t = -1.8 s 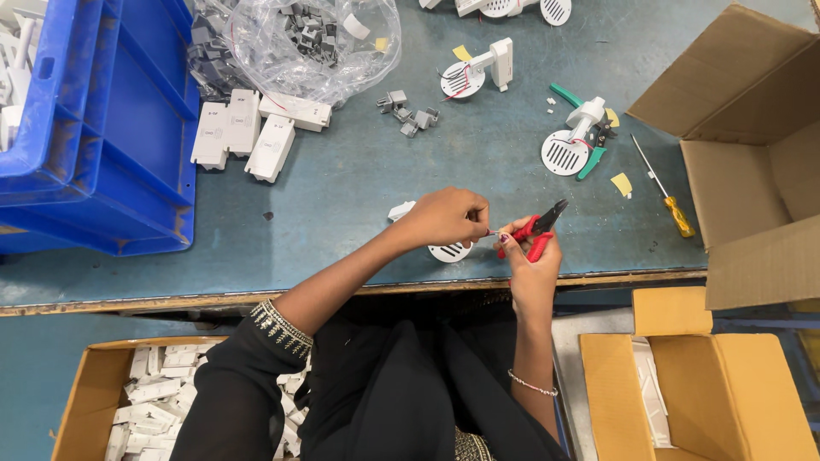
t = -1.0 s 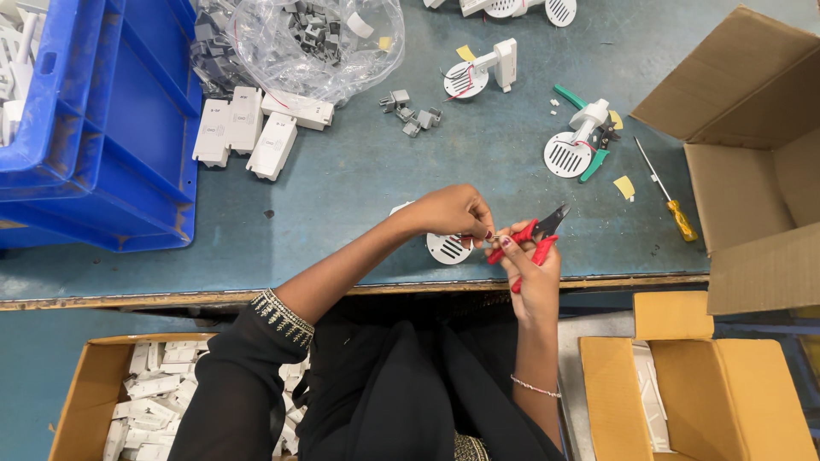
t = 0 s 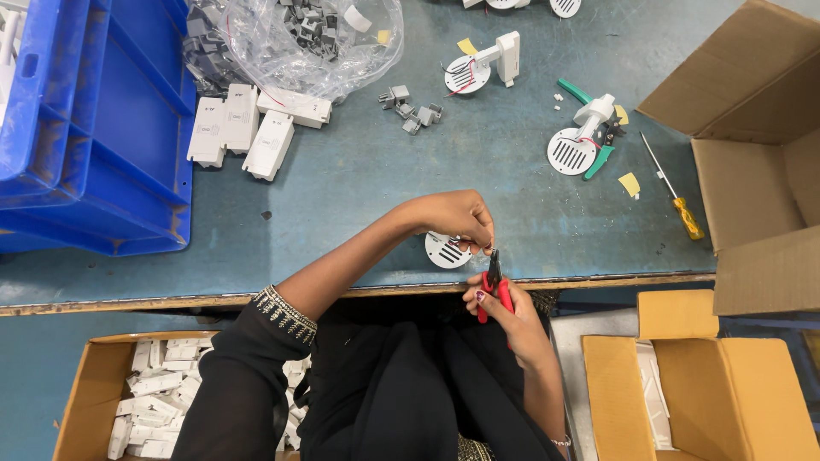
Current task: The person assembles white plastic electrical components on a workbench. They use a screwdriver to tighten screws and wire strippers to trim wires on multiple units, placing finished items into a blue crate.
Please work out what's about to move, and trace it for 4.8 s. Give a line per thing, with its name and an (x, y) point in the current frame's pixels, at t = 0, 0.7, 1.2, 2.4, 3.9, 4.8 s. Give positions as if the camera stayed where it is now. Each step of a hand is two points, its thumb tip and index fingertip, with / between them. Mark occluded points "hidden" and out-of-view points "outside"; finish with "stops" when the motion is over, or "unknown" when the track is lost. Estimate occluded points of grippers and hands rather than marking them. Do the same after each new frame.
red-handled wire cutters: (495, 283) (501, 283) (580, 287) (609, 304) (487, 228) (567, 236)
white fixture with slotted disc: (442, 242) (443, 243) (489, 179) (575, 108) stops
white fixture with slotted disc: (484, 64) (484, 64) (484, 64) (492, 56) (499, 208) (512, 217)
left hand: (486, 245)/(484, 253) (485, 246)/(484, 254) (524, 133)/(529, 136) (477, 51)/(473, 46) (474, 242)/(480, 232) (531, 239)/(533, 233)
right hand: (481, 295)/(471, 283) (485, 283)/(485, 293) (571, 283)/(558, 276) (603, 299)/(591, 286) (476, 240)/(483, 219) (541, 235)/(543, 235)

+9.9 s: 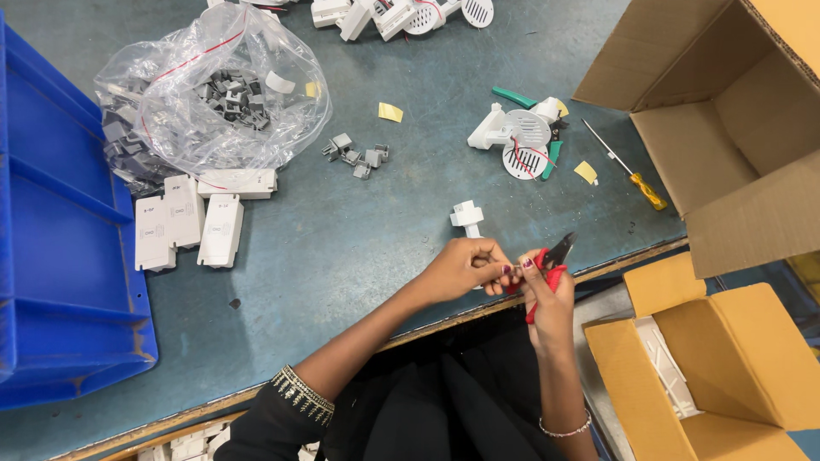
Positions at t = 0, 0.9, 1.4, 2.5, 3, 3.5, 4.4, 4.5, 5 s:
red-handled wire cutters: (548, 265) (546, 264) (548, 262) (544, 264) (543, 263) (523, 278) (517, 288) (518, 287) (534, 284)
left hand: (505, 267)/(505, 273) (508, 262)/(507, 267) (507, 267)/(513, 266) (504, 265)/(509, 266) (504, 268)/(510, 270) (496, 264)/(499, 268) (489, 259)/(494, 266) stops
right hand: (526, 262)/(523, 262) (522, 265)/(520, 263) (528, 263)/(522, 262) (529, 264)/(524, 263) (531, 262)/(525, 266) (512, 282)/(499, 282) (502, 297)/(499, 302) (501, 296)/(501, 304) (513, 290)/(511, 291)

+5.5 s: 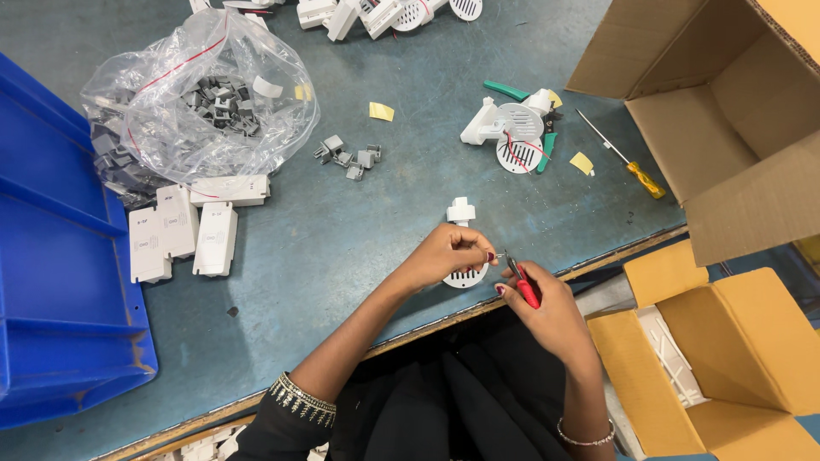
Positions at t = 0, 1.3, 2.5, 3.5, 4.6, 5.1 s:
red-handled wire cutters: (521, 280) (518, 270) (603, 214) (605, 215) (596, 218) (591, 218)
white fixture with slotted disc: (464, 243) (468, 240) (464, 195) (502, 155) (546, 155) (546, 155)
white fixture with slotted disc: (466, 6) (466, 6) (466, 6) (466, 6) (466, 6) outside
left hand: (486, 257)/(490, 262) (495, 249)/(501, 249) (466, 230)/(467, 213) (523, 134)/(521, 139) outside outside
right hand: (501, 289)/(507, 275) (502, 280)/(494, 273) (590, 203)/(592, 194) (588, 211)/(586, 203) (575, 216)/(575, 204) (569, 219)/(572, 206)

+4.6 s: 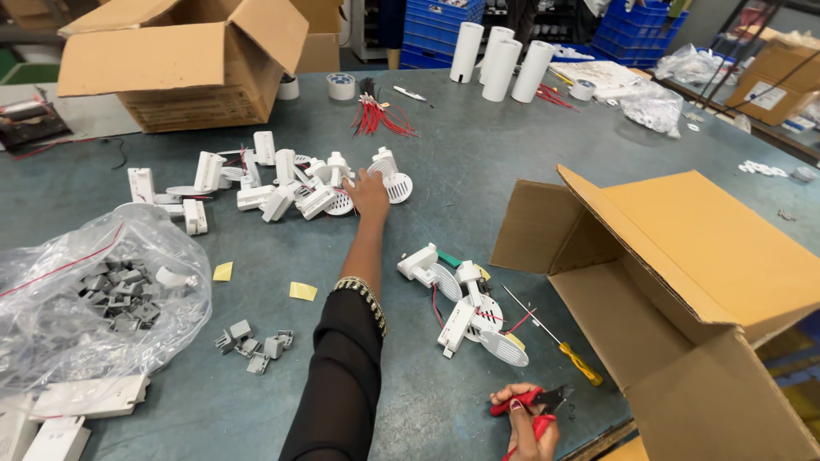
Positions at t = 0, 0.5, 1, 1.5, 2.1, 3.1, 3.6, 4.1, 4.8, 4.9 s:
red-handled wire cutters: (538, 407) (535, 405) (530, 403) (538, 408) (530, 390) (521, 425) (523, 428) (361, 372) (398, 397) (405, 398)
white fixture with slotted disc: (351, 172) (351, 172) (351, 172) (351, 172) (352, 191) (315, 370) (314, 414) (289, 406) (299, 418) (299, 418)
white fixture with slotted disc: (392, 177) (387, 176) (395, 175) (398, 173) (394, 205) (379, 356) (372, 353) stops
yellow paper scrap: (302, 291) (302, 291) (302, 291) (302, 291) (302, 291) (309, 376) (314, 440) (319, 432) hidden hidden
left hand: (380, 182)/(378, 174) (398, 190)/(377, 180) (399, 188)/(378, 185) (385, 179)/(372, 182) (382, 211)/(365, 206) (350, 390)/(354, 368) (316, 412)/(326, 386) (330, 399)/(334, 389) (352, 418)/(362, 409) (355, 420)/(362, 413)
right hand: (516, 405)/(515, 389) (513, 405)/(513, 390) (511, 401)/(511, 387) (514, 401)/(513, 389) (513, 388)/(510, 377) (503, 417)/(507, 405) (498, 414)/(504, 401) (348, 380)/(350, 370) (379, 403)/(377, 402) (383, 403)/(382, 402)

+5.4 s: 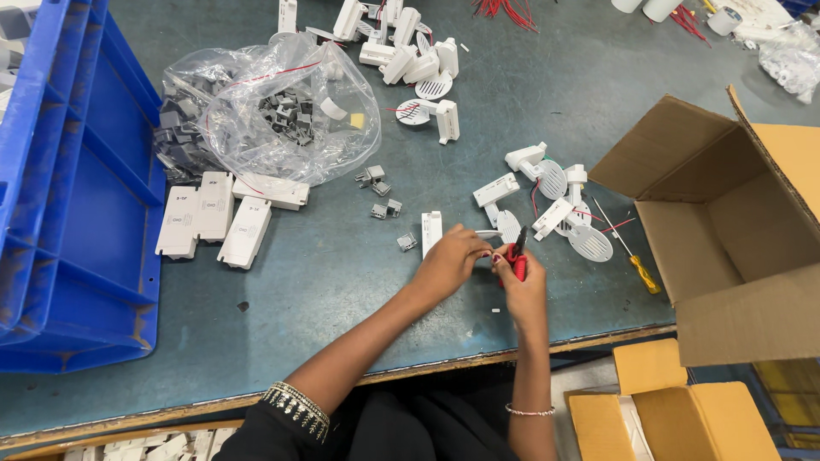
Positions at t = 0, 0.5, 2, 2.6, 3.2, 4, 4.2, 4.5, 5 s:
red-handled wire cutters: (516, 256) (516, 256) (525, 258) (514, 271) (504, 302) stops
white fixture with slotted disc: (451, 234) (452, 238) (453, 236) (452, 238) (464, 254) (464, 259) stops
left hand: (482, 252)/(488, 247) (479, 256)/(489, 249) (479, 255)/(487, 254) (480, 256)/(485, 255) (474, 263)/(476, 270) (479, 267)/(479, 274) stops
right hand: (496, 256)/(495, 256) (495, 255)/(494, 257) (507, 255)/(506, 251) (498, 266)/(498, 251) (493, 304)/(481, 294) (493, 309)/(483, 305) (491, 308)/(482, 306) stops

